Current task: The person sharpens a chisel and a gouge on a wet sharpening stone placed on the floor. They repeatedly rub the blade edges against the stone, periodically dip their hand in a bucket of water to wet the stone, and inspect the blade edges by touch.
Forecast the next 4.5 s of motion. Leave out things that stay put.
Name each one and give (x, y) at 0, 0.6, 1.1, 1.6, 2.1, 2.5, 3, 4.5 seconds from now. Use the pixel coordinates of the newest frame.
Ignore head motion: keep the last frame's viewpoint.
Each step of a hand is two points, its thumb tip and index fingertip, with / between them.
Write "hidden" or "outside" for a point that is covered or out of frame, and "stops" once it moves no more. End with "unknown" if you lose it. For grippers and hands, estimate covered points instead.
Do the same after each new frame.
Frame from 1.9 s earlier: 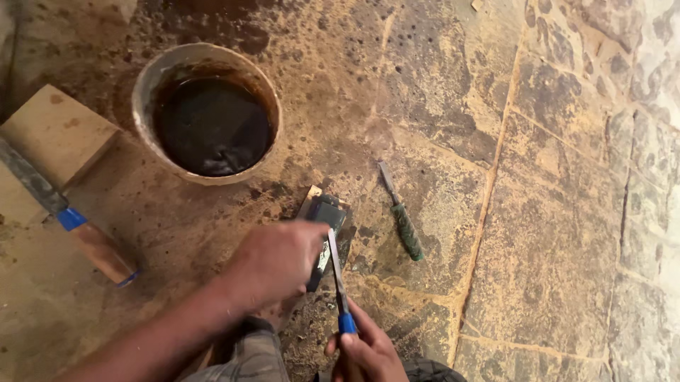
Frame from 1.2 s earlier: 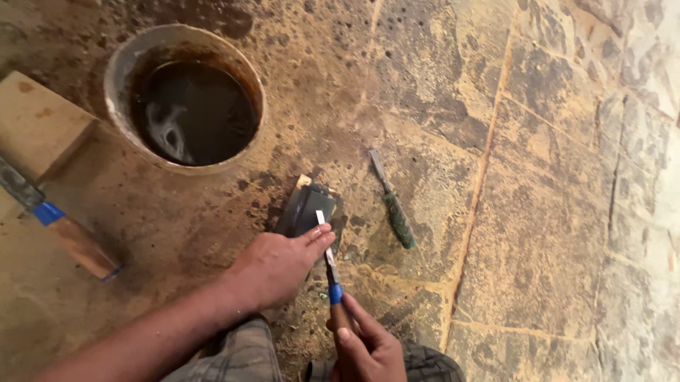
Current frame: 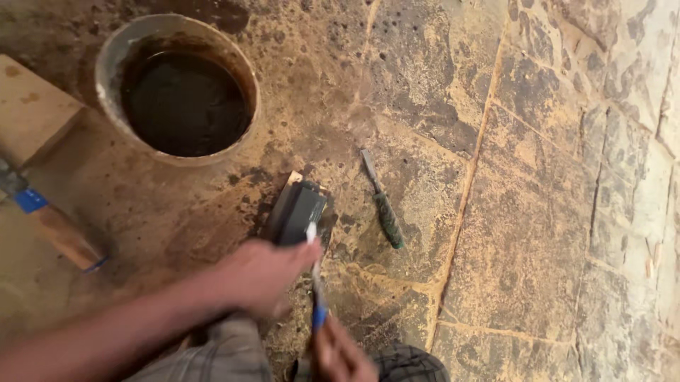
narrow chisel with wooden handle and blue collar: (319, 312) (306, 341) (305, 338) (304, 338) (302, 336) (306, 325) (301, 336) (302, 336)
left hand: (271, 296)/(317, 247) (274, 312)/(309, 250) (274, 334)/(313, 261) (277, 342)/(315, 261) (258, 334)/(295, 269) (269, 312)/(304, 251) (277, 326)/(303, 249) (274, 331)/(306, 255)
right hand: (327, 328)/(329, 299) (321, 334)/(328, 308) (317, 325)/(318, 307) (314, 336)/(313, 305) (313, 336)/(314, 307) (318, 316)/(321, 297) (310, 343)/(305, 317) (313, 328)/(315, 310)

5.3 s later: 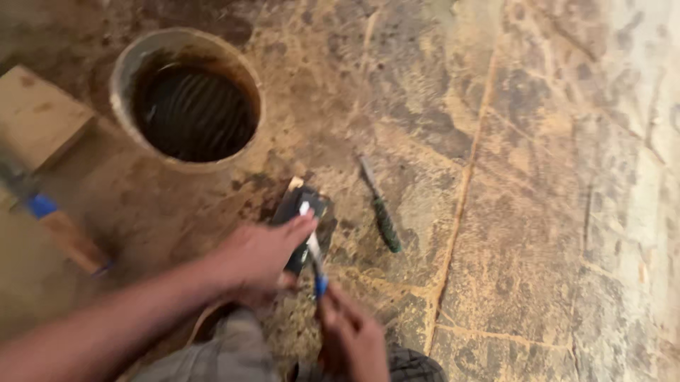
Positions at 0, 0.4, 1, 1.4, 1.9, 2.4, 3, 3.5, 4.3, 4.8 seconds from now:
narrow chisel with wooden handle and blue collar: (321, 283) (325, 270) (321, 286) (331, 283) (329, 280) (323, 283) (312, 269) (311, 272) (312, 293) (311, 299)
left hand: (292, 297)/(316, 224) (296, 291)/(311, 215) (299, 294)/(317, 222) (299, 296)/(316, 221) (309, 280)/(316, 217) (300, 291)/(307, 221) (301, 274)/(312, 196) (301, 273)/(314, 199) (301, 295)/(312, 216) (296, 308)/(305, 232)
right hand: (331, 317)/(333, 295) (336, 305)/(334, 289) (331, 308)/(332, 290) (346, 316)/(343, 294) (329, 315)/(339, 263) (319, 300)/(324, 247) (314, 280)/(319, 237) (315, 281)/(318, 239) (319, 303)/(318, 256) (317, 318)/(318, 268)

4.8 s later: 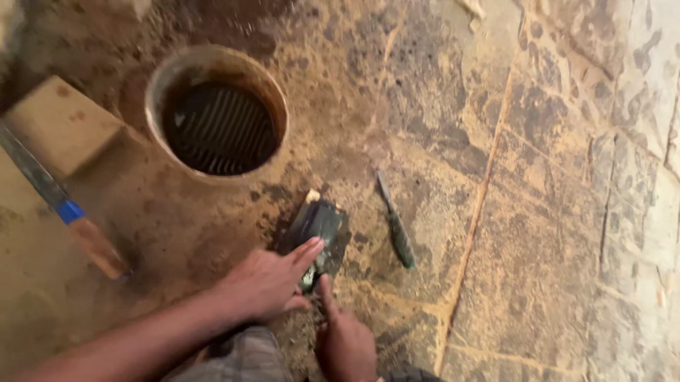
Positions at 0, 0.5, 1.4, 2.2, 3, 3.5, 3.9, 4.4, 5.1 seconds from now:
narrow chisel with wooden handle and blue collar: (320, 310) (345, 242) (298, 220) (337, 322) (367, 341) (365, 339) (364, 341) (374, 343) outside
left hand: (306, 319)/(317, 242) (295, 160)/(284, 152) (286, 206)/(279, 158) (399, 207)/(365, 216) (455, 259)/(430, 257) (434, 267)/(436, 267) (424, 265)/(402, 272) (445, 225)/(413, 230) (396, 201)/(374, 173)
right hand: (325, 329)/(327, 278) (336, 250)/(353, 211) (326, 257)/(290, 213) (365, 373)/(326, 296) (383, 381)/(363, 321) (383, 377)/(362, 315) (384, 375)/(358, 319) (397, 370)/(369, 318) outside

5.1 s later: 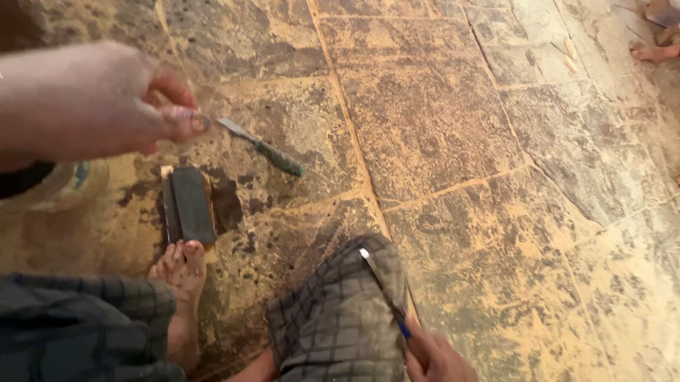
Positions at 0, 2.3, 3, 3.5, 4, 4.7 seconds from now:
narrow chisel with wooden handle and blue collar: (402, 323) (455, 372) (457, 349) (458, 333) stops
left hand: (190, 130)/(180, 124) (158, 101)/(143, 73) (200, 139)/(188, 125) (151, 140)/(128, 107) (201, 214)/(186, 202) (202, 227)/(185, 226)
right hand: (414, 354)/(412, 317) (446, 348)/(444, 349) unknown

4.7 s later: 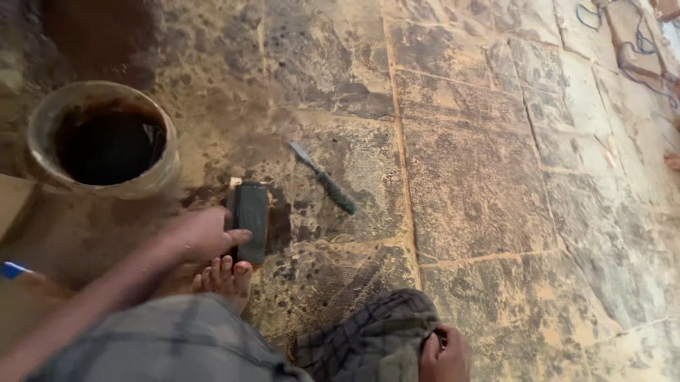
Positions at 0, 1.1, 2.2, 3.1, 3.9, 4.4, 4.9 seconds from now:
wide chisel with dark green handle: (322, 177) (322, 177) (322, 177) (311, 231) (301, 259) (283, 251) (282, 236)
right hand: (433, 332)/(438, 326) (423, 346)/(427, 343) (376, 251)/(386, 229) (336, 272)/(317, 271) (327, 308)/(332, 282) (301, 280)/(291, 250) (298, 265)/(285, 236)

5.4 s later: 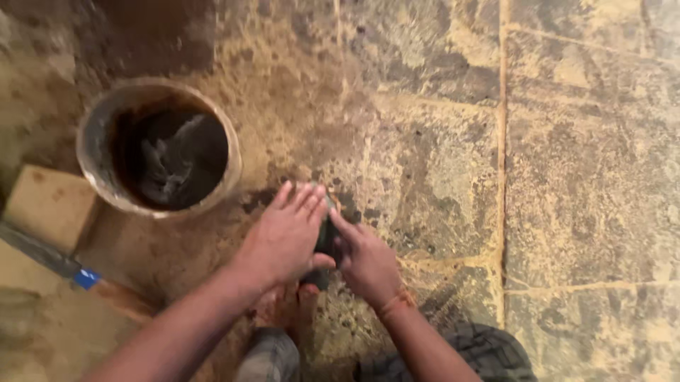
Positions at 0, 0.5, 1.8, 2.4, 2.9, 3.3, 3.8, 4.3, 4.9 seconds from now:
wide chisel with dark green handle: (339, 242) hidden (329, 259) hidden hidden hidden hidden (369, 291) (360, 284)
left hand: (333, 284)/(324, 212) (327, 274)/(319, 204) (309, 308)/(313, 230) (306, 289)/(303, 210) (311, 282)/(308, 205) (315, 286)/(313, 206) (317, 290)/(315, 212) (356, 341)/(361, 264) (330, 277)/(317, 227)
right hand: (344, 250)/(335, 224) (339, 244)/(329, 217) (331, 286)/(325, 247) (316, 262)/(318, 227) (323, 251)/(317, 218) (315, 263)/(316, 227) (330, 260)/(323, 228) (384, 276)/(361, 264) (365, 276)/(356, 250)

